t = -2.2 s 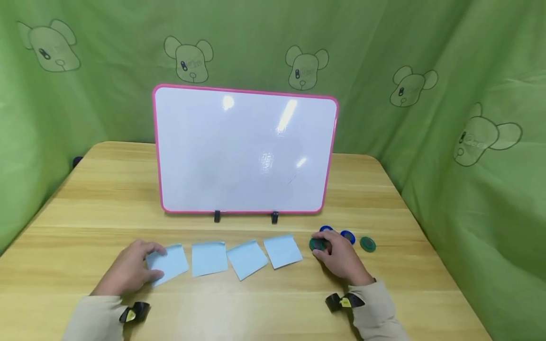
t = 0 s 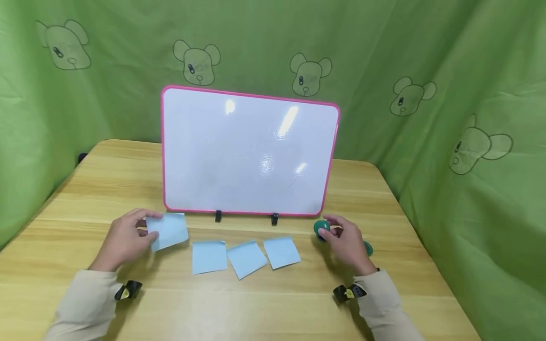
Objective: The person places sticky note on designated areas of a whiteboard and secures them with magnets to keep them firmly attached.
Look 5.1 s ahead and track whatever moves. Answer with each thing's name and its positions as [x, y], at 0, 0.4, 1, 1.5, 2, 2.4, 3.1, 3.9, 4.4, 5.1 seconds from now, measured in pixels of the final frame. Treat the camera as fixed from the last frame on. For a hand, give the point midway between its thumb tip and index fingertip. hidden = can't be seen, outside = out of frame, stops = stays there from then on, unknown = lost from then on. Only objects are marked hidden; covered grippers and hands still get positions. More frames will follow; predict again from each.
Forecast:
light blue sticky note: [168, 231] [171, 223] [173, 212] [176, 205] [180, 198] [182, 194] [184, 189] [187, 183] [190, 180] [191, 172]
round green magnet: [322, 227] [319, 220] [313, 211] [308, 205] [304, 199] [301, 194] [299, 190] [288, 184] [282, 178] [273, 170]
left hand: [175, 225] [177, 216] [179, 207] [181, 201] [184, 194] [186, 191] [189, 186] [191, 180] [194, 176] [196, 170]
right hand: [334, 223] [333, 217] [328, 210] [323, 203] [319, 197] [316, 194] [315, 189] [303, 183] [298, 177] [288, 169]

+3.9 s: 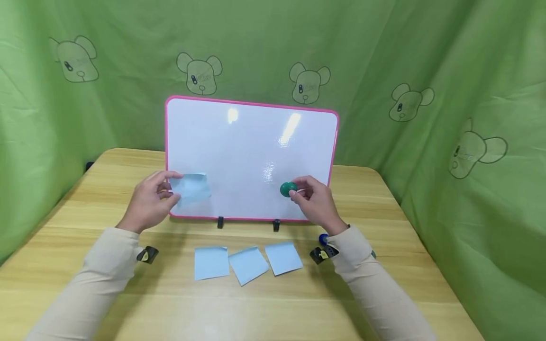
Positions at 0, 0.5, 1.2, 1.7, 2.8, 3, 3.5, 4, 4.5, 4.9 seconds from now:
light blue sticky note: [190, 189] [192, 187] [194, 179] [195, 176] [201, 160] [201, 157] [202, 151] [204, 147] stops
round green magnet: [288, 189] [283, 184] [273, 177] [267, 171] [251, 159] [247, 156] [241, 148] [231, 141] [224, 137] [219, 136]
left hand: [194, 187] [196, 183] [198, 177] [200, 174] [206, 156] [206, 153] [206, 147] [208, 142] stops
right hand: [303, 188] [299, 183] [289, 175] [283, 170] [269, 157] [264, 154] [259, 148] [249, 139] [242, 136] [237, 136]

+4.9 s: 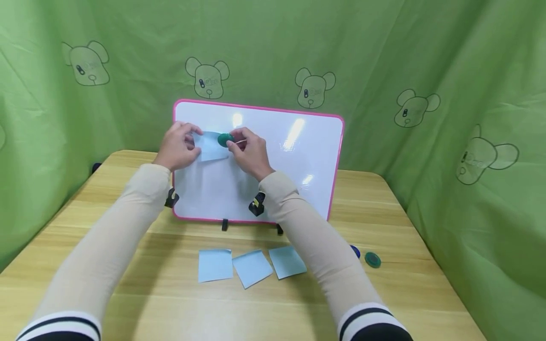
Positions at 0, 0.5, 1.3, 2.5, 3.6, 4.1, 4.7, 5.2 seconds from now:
round green magnet: [225, 139] [218, 134] [217, 127] stops
left hand: [214, 143] [218, 139] [217, 138] [218, 137] [215, 140] [210, 149] [218, 162] [219, 174]
right hand: [243, 139] [237, 134] [236, 127] [238, 127] [260, 140] [275, 150] [290, 162] [305, 172]

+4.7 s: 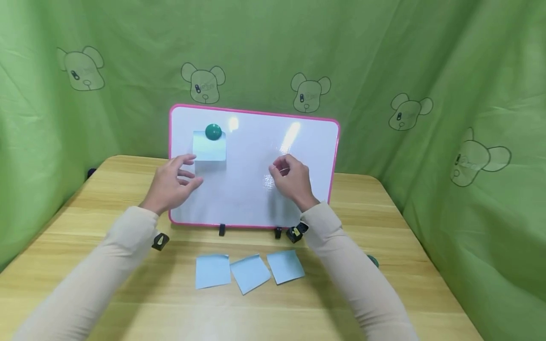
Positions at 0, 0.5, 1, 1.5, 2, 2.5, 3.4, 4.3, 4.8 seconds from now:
left hand: [214, 167] [215, 179] [218, 191] [221, 203] [221, 216] [223, 225] [225, 244] [224, 254] [220, 252]
right hand: [286, 166] [302, 177] [317, 187] [330, 198] [339, 210] [340, 222] [341, 238] [337, 246] [340, 245]

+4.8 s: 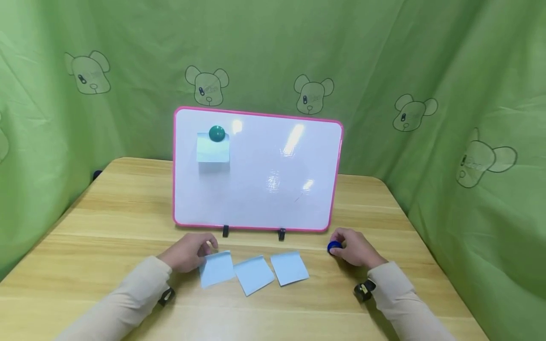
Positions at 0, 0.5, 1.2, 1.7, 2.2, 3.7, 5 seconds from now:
light blue sticky note: [217, 269] [213, 262] [212, 251] [214, 241] [218, 233] [233, 211] [241, 199]
round blue magnet: [334, 247] [337, 244] [339, 238] [339, 233] [340, 227] [333, 210] [328, 201]
left hand: [224, 253] [222, 245] [224, 241] [225, 236] [228, 228] [243, 207] [251, 195]
right hand: [344, 247] [346, 243] [347, 235] [348, 230] [349, 224] [345, 208] [338, 198]

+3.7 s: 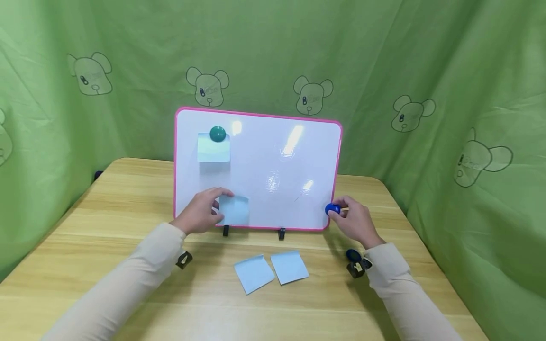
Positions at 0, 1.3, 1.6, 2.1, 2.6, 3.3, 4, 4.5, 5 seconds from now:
light blue sticky note: [234, 210] [242, 199] [245, 196] [247, 194] [249, 189] [254, 182] [259, 176] [263, 171] [264, 166]
round blue magnet: [333, 209] [328, 200] [325, 197] [323, 196] [319, 191] [311, 181] [305, 175] [303, 167] [298, 164]
left hand: [243, 206] [251, 194] [254, 192] [256, 190] [258, 185] [263, 179] [267, 173] [271, 168] [272, 162]
right hand: [344, 207] [338, 198] [336, 195] [334, 194] [331, 188] [325, 180] [320, 173] [318, 166] [313, 162]

